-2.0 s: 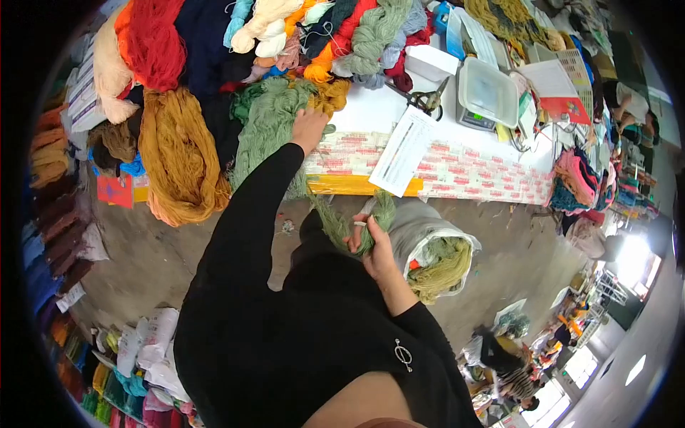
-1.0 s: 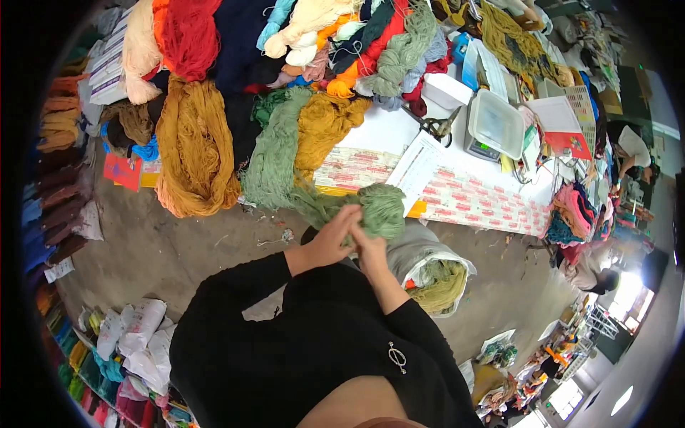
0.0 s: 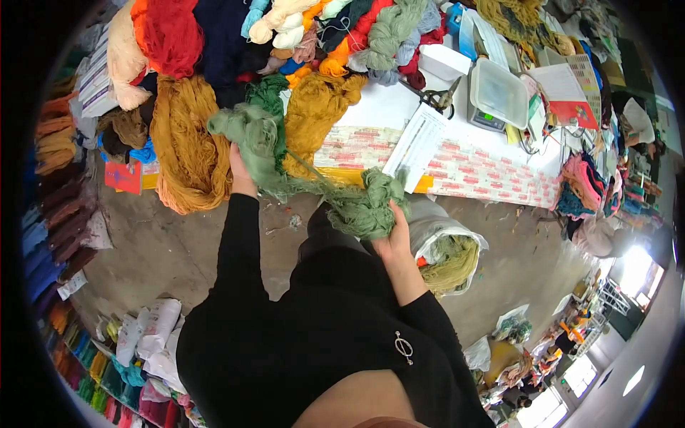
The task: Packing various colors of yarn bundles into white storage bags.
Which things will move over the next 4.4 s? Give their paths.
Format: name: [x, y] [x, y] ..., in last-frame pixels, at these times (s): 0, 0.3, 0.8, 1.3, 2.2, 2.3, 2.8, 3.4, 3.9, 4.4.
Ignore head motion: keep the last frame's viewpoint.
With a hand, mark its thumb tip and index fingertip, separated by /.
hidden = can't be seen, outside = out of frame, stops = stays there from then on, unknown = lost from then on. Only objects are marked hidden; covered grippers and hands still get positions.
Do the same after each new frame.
sage green yarn bundle: [366, 207] [363, 196] [434, 258] [445, 298] [464, 276] [462, 275] [453, 240] [468, 266] [443, 241] [441, 252]
white woven sack: [441, 244] [441, 244] [441, 244] [441, 244] [439, 243] [442, 245] [453, 258] [457, 264] [444, 249] [435, 245]
left hand: [237, 137]/[251, 125] [338, 194]/[353, 195] [411, 288]/[425, 270] [450, 284]/[444, 278] [454, 269]/[470, 275] [453, 268]/[466, 275] [439, 264]/[444, 259] [450, 240]/[459, 234] [413, 233]/[411, 226] [321, 130]/[319, 129]
right hand: [393, 201]/[379, 193] [367, 211]/[360, 198] [428, 296]/[439, 278] [422, 303]/[443, 290] [437, 280]/[437, 278] [441, 279]/[439, 277] [440, 280]/[436, 281] [441, 287]/[455, 277] [440, 252]/[445, 238] [443, 266]/[450, 248]

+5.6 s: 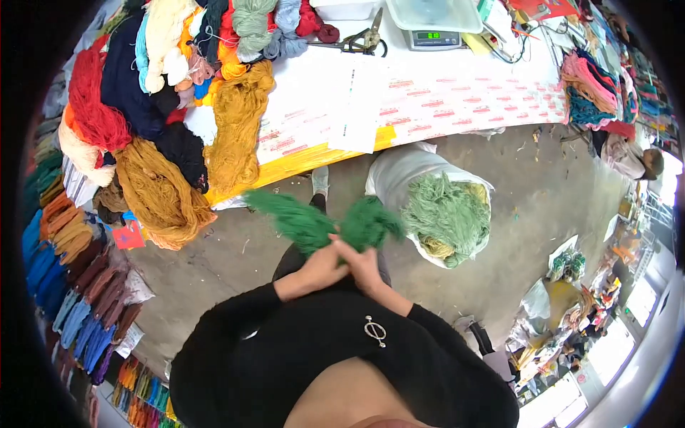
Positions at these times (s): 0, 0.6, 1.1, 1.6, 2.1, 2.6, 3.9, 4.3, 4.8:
dark green yarn bundle: [326, 225] [459, 238] [447, 238] [451, 236] [459, 230] [468, 229] stops
white woven sack: [428, 201] [442, 197] [441, 196] [441, 204] [442, 203] [442, 203] [441, 208] [425, 196] [430, 201]
left hand: [347, 261]/[339, 243] [477, 191]/[479, 185] [475, 174]/[474, 174] [445, 183]/[452, 171] [418, 234]/[414, 231] [414, 239]/[411, 238] [408, 222]/[411, 217] [395, 225]/[385, 226] [384, 203]/[380, 201]
right hand: [343, 247]/[347, 230] [470, 227]/[488, 220] [460, 196]/[467, 192] [472, 193]/[481, 184] [432, 238]/[429, 235] [430, 232]/[424, 235] [436, 255]/[435, 250] [417, 236]/[412, 235] [432, 251]/[433, 245]

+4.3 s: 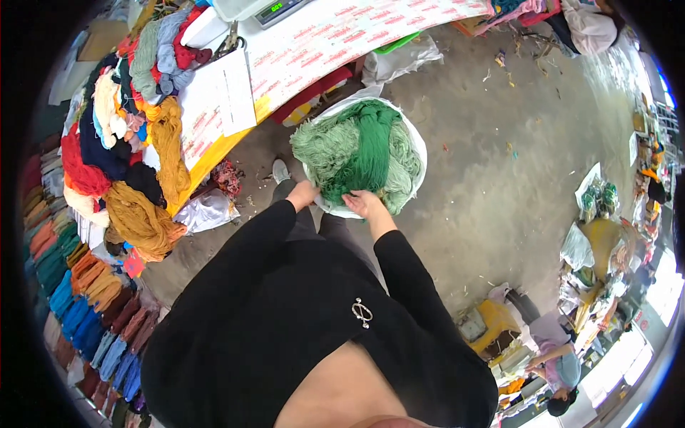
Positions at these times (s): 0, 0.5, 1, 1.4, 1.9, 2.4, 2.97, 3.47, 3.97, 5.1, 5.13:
sage green yarn bundle: [326, 146] [326, 146] [336, 156] [350, 151] [342, 154] [342, 154] [342, 154] [342, 154] hidden hidden hidden
mustard yellow yarn bundle: [168, 148] [168, 148] [168, 148] [168, 148] [171, 143] [189, 136] [177, 136] [214, 188] [412, 182] [394, 173] [397, 173]
white woven sack: [362, 153] [365, 155] [368, 158] [371, 152] [371, 152] [371, 152] [371, 152] [371, 152] [371, 152] [388, 152] [390, 153]
left hand: [325, 187]/[319, 192] [304, 167]/[304, 168] [300, 164]/[300, 167] [237, 141]/[235, 137] [202, 147]/[195, 138] [182, 139]/[182, 140] [179, 153]/[175, 138] [215, 208]/[225, 168] [418, 210]/[445, 201] [421, 163]/[421, 156] [421, 155]/[422, 149]
right hand: [357, 193]/[354, 195] [363, 200]/[367, 196] [334, 170]/[333, 159] [326, 165]/[323, 148] [248, 168]/[250, 158] [218, 115]/[233, 106] [187, 163]/[193, 145] [204, 202]/[210, 176] [430, 201]/[433, 194] [421, 196]/[425, 195] [422, 197]/[428, 194]

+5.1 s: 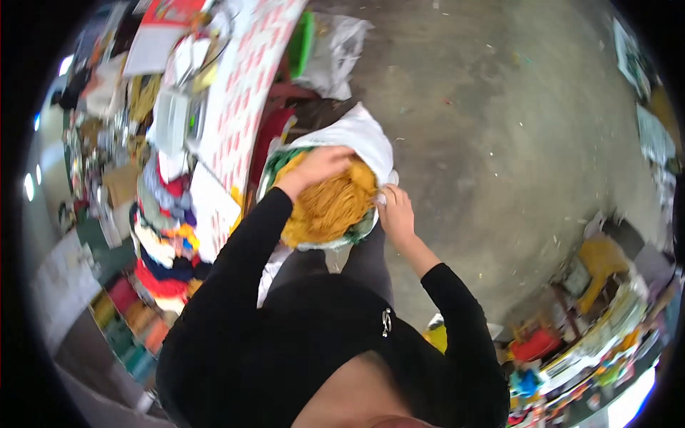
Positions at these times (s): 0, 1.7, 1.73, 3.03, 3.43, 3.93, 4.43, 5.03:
mustard yellow yarn bundle: [330, 201] [307, 211] stops
white woven sack: [335, 53] [335, 53] [335, 53] [331, 62] [339, 45] [283, 54] [206, 292] [260, 333]
left hand: [347, 163]/[351, 152] [263, 180]/[266, 180] [262, 173]/[264, 172] [258, 116]/[250, 95] [260, 116]/[254, 95] [256, 93]/[264, 87] [209, 292]/[207, 278] [271, 339]/[268, 331]
right hand: [379, 202]/[385, 194] [282, 166]/[282, 158] [290, 154]/[291, 148] [326, 60]/[331, 57] [336, 64]/[338, 67] [259, 157]/[264, 149] [219, 341]/[209, 323] [224, 361]/[206, 350]

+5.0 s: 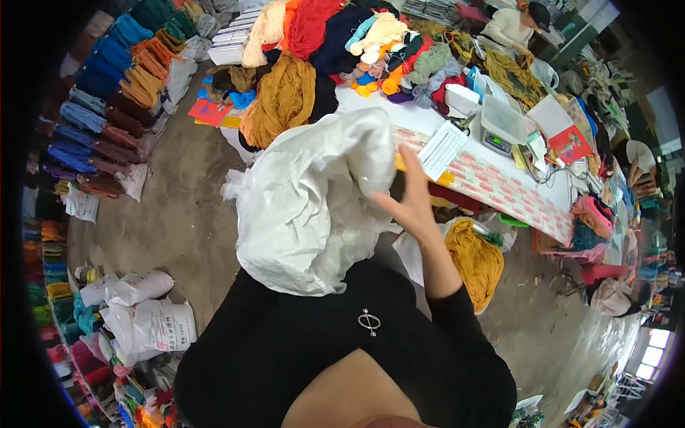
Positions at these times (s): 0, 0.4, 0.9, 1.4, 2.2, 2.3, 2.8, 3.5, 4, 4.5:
white woven sack: [310, 203] [372, 151] [383, 128] [377, 127] [389, 134] [386, 127] [398, 109] stops
large ochre yarn bundle: [280, 100] [280, 100] [280, 100] [280, 100] [280, 100] [280, 100] [289, 79] [325, 90] [314, 101] [324, 97]
small ochre yarn bundle: hidden hidden hidden hidden hidden hidden hidden hidden [277, 81] [281, 97]
left hand: [284, 212]/[290, 202] [284, 126]/[282, 124] [328, 123]/[332, 126] [335, 99]/[336, 102] [340, 114]/[342, 111] [305, 92]/[303, 84] [298, 82]/[304, 73] [284, 58]/[285, 53] [279, 72]/[281, 72] [259, 81]/[261, 80]
right hand: [375, 193]/[391, 157] [421, 138]/[415, 138] [426, 103]/[427, 99] [405, 162]/[408, 164] [406, 113]/[410, 113] [403, 112]/[405, 113] [316, 66]/[301, 73] [320, 64]/[324, 67] [332, 80]/[329, 84] [340, 80]/[329, 83]

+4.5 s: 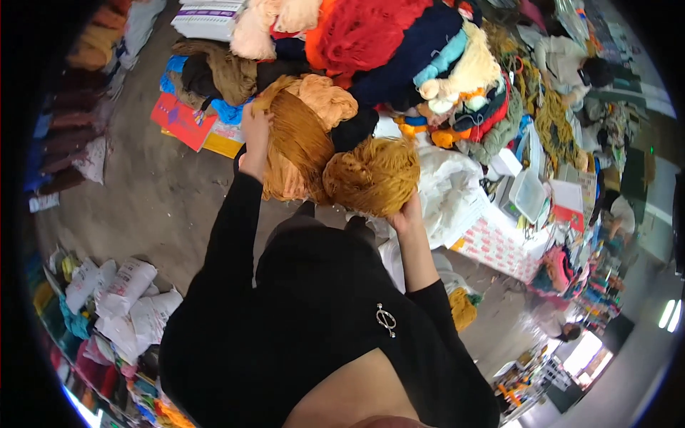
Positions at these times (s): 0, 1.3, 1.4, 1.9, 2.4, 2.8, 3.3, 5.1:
white woven sack: [447, 195] [447, 195] [447, 195] [457, 188] [427, 177] [427, 178] [434, 195] [454, 190]
large ochre yarn bundle: [372, 177] [389, 231] [407, 225] [409, 175] [422, 197] [408, 197] [439, 189] hidden
small ochre yarn bundle: [298, 134] [301, 143] [301, 143] [301, 143] [301, 143] [301, 143] [301, 143] [411, 195]
left hand: [263, 108]/[266, 104] [393, 242]/[398, 210] [415, 241]/[418, 213] [449, 197]/[445, 185] [405, 162]/[398, 153] [391, 174]/[386, 167] [436, 164]/[418, 151] [459, 178]/[460, 166]
right hand: [407, 174]/[387, 166] [490, 216]/[479, 206] [469, 197]/[470, 195] [450, 209]/[456, 195] [412, 216]/[410, 199] [423, 195]/[421, 184] [422, 208]/[421, 195] [434, 201]/[443, 187]

